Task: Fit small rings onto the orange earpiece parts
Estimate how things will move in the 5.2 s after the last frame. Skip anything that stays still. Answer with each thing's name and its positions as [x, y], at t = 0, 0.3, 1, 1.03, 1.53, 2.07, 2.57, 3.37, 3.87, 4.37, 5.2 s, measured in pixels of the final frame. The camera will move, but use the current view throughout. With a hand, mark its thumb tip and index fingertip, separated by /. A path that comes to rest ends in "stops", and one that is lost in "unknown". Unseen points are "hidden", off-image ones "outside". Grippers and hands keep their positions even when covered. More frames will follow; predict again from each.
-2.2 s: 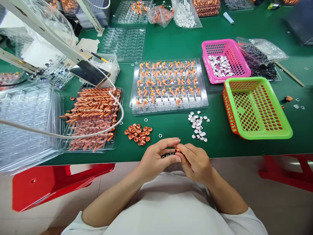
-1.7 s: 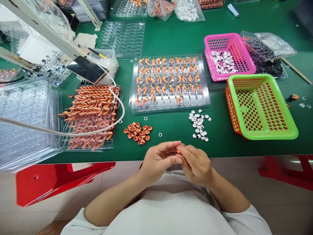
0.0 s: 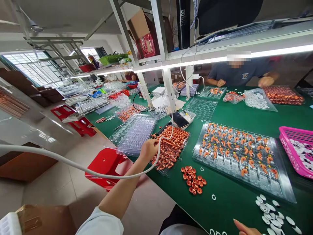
clear plastic compartment tray: [240, 155] [240, 155] [240, 155] [240, 155] [232, 149] [228, 149] [228, 149] [230, 140] [230, 139] [245, 147] outside
batch of orange earpiece parts: [238, 149] [238, 149] [238, 149] [238, 149] [231, 145] [228, 146] [229, 146] [230, 137] [230, 136] [243, 144] outside
left hand: [159, 143]/[161, 144] [159, 143]/[159, 143] [203, 182]/[206, 179] [203, 182]/[207, 179] [209, 160]/[210, 153] [203, 144]/[200, 143] [201, 142]/[199, 140] [207, 135]/[204, 132] [205, 131]/[202, 127] [201, 144]/[197, 133] outside/[215, 195]

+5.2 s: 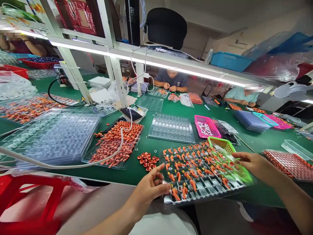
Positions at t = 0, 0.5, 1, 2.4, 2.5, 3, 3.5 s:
clear plastic compartment tray: [202, 170] [192, 160] [193, 144] [194, 123] [194, 122] [189, 121] [179, 104]
batch of orange earpiece parts: [198, 166] [190, 159] [176, 143] [179, 142] stops
left hand: [170, 185]/[164, 163] [156, 158]/[159, 154] [161, 148]/[161, 147] [166, 115]/[162, 127] [165, 113]/[163, 123] [149, 107]/[158, 115] [151, 118]/[146, 116]
right hand: [238, 162]/[231, 158] [231, 154]/[223, 152] unknown

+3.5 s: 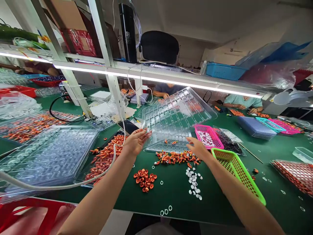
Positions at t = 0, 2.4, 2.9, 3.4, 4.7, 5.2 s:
clear plastic compartment tray: [176, 116] [172, 132] [172, 135] [171, 137] stops
left hand: [148, 132]/[142, 130] [152, 127]/[153, 128] unknown
right hand: [188, 143]/[185, 137] [171, 148]/[171, 144] [173, 151]/[172, 150] [168, 172]/[164, 164] [180, 190]/[172, 187] [180, 199]/[177, 195]

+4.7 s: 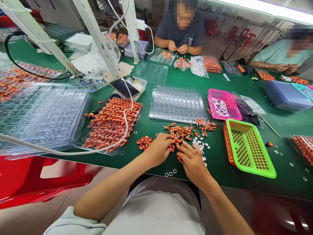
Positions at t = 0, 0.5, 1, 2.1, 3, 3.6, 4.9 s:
orange earpiece part with yellow tip: hidden [181, 161] [184, 156] [190, 161] [190, 162] [188, 168] [213, 190]
left hand: [172, 148]/[177, 144] [174, 154]/[177, 152] [182, 156]/[187, 152] [186, 163]/[191, 164] [188, 162]/[191, 161] [184, 164]/[188, 165] [187, 161]/[191, 160]
right hand: [185, 158]/[177, 155] [184, 165]/[182, 162] [189, 161]/[186, 157] [194, 170]/[191, 153] [192, 161]/[191, 164] [189, 164]/[188, 168] [211, 184]/[213, 190]

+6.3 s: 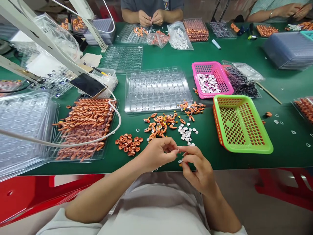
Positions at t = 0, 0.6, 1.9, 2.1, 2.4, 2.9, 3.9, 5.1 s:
orange earpiece part with yellow tip: [181, 162] [163, 163] [165, 161] [164, 161] [164, 162] [163, 162] [163, 161] [162, 165]
round orange cap: hidden [161, 151] hidden hidden hidden [167, 159] [167, 159] [139, 140]
left hand: [178, 153]/[177, 154] [162, 156]/[164, 149] [161, 160]/[166, 157] [162, 160]/[166, 157] [162, 162]/[166, 159] [160, 161]/[166, 157] [161, 159]/[164, 157] [140, 143]/[144, 141]
right hand: [185, 163]/[182, 165] [167, 165]/[161, 164] [166, 158]/[168, 163] [167, 159]/[168, 163] [167, 160]/[168, 165] [167, 159]/[168, 163] [166, 161]/[164, 158] [166, 168]/[158, 169]

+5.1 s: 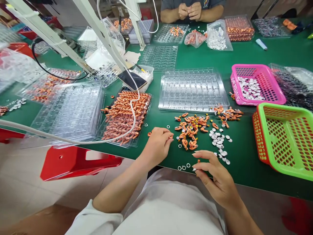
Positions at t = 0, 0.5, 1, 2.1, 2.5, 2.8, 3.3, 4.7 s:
orange earpiece part with yellow tip: [197, 166] [202, 168] [200, 162] [202, 161] [201, 162] [200, 162] stops
left hand: [172, 140]/[175, 138] [181, 138]/[181, 138] [195, 156]/[202, 152] [198, 160]/[203, 156] [198, 161]/[204, 158] [197, 161]/[200, 156] [196, 161]/[200, 159] [194, 161]/[195, 155]
right hand: [199, 171]/[194, 170] [204, 170]/[201, 169] [202, 166]/[200, 163] [205, 158]/[206, 163] [204, 159]/[206, 164] [203, 159]/[205, 164] [200, 159]/[201, 162] [203, 159]/[203, 164]

